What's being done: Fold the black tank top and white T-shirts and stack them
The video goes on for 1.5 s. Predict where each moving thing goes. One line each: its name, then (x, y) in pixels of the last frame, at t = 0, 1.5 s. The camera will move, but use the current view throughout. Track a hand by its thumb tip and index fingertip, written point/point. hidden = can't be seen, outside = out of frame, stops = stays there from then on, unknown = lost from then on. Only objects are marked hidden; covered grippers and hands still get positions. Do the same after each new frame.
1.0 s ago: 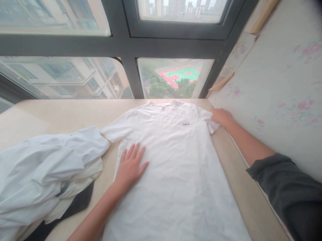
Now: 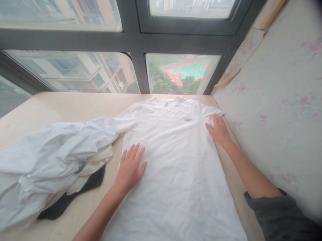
white T-shirt with small chest logo: (170, 155) (172, 167)
left hand: (144, 162)/(145, 150) outside/(107, 235)
right hand: (207, 124)/(210, 116) (251, 229)/(246, 212)

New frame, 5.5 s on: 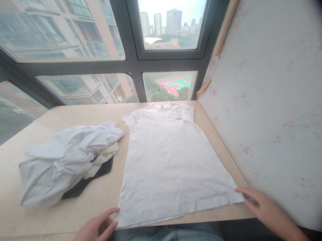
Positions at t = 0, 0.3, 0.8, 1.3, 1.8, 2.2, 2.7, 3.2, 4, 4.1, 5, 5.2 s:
white T-shirt with small chest logo: (169, 155) (168, 154) (166, 152) (163, 148) (164, 146) (164, 148) (165, 146) (165, 145) (164, 147) (165, 147) (163, 147) (162, 147)
left hand: (115, 214)/(117, 207) (139, 171)/(138, 162) (150, 166)/(148, 154) (136, 132)/(131, 125) (126, 123)/(126, 125) (123, 125)/(119, 129) (123, 117)/(122, 118) (134, 124)/(135, 125) (130, 132)/(131, 131) (129, 133)/(130, 132) (134, 134)/(134, 129) (134, 134)/(135, 128)
right hand: (242, 196)/(235, 190) (196, 165)/(194, 155) (179, 160)/(179, 149) (160, 133)/(161, 126) (160, 129)/(162, 123) unknown

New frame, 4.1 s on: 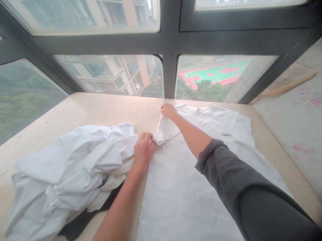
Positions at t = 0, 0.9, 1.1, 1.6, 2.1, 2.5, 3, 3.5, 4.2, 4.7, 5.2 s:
left hand: (152, 141)/(153, 140) (157, 143)/(157, 136) (158, 144)/(159, 136) (148, 135)/(149, 134) (147, 132)/(146, 139) (145, 133)/(143, 138) (145, 120)/(142, 119) stops
right hand: (164, 111)/(161, 109) (167, 112)/(165, 108) (165, 113)/(166, 110) (160, 110)/(157, 108) (161, 112)/(155, 110) (161, 112)/(161, 112) (165, 110)/(162, 111) (164, 108)/(163, 107) (148, 141)/(150, 142) stops

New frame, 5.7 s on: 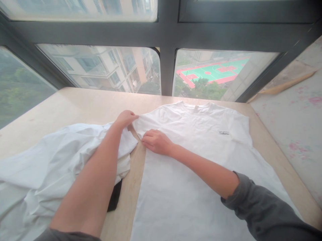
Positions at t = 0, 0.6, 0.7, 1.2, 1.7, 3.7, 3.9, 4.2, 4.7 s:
white T-shirt with small chest logo: (197, 171) (197, 172) (197, 172) (196, 171) (194, 171) (192, 163) (192, 162) stops
left hand: (139, 118)/(135, 120) (145, 116)/(144, 114) (160, 114)/(158, 110) (166, 141)/(167, 130) (166, 149)/(162, 134) (222, 122)/(222, 120) (219, 114)/(213, 113) (233, 113)/(227, 106) (227, 109)/(228, 107)
right hand: (144, 142)/(143, 142) (161, 120)/(159, 114) (165, 113)/(162, 110) (165, 111)/(162, 108) (166, 116)/(163, 108) (240, 132)/(237, 126) (241, 145)/(241, 131) (249, 140)/(245, 138) (259, 143)/(250, 142)

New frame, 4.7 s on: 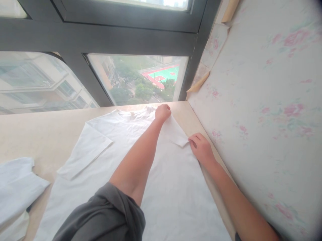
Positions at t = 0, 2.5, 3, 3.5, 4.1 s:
white T-shirt with small chest logo: (137, 179) (141, 187) (130, 189) (123, 202) (120, 218)
right hand: (193, 141)/(187, 142) (169, 116)/(169, 115) (149, 120)/(149, 117) (148, 128)/(146, 122) (150, 174)/(144, 160)

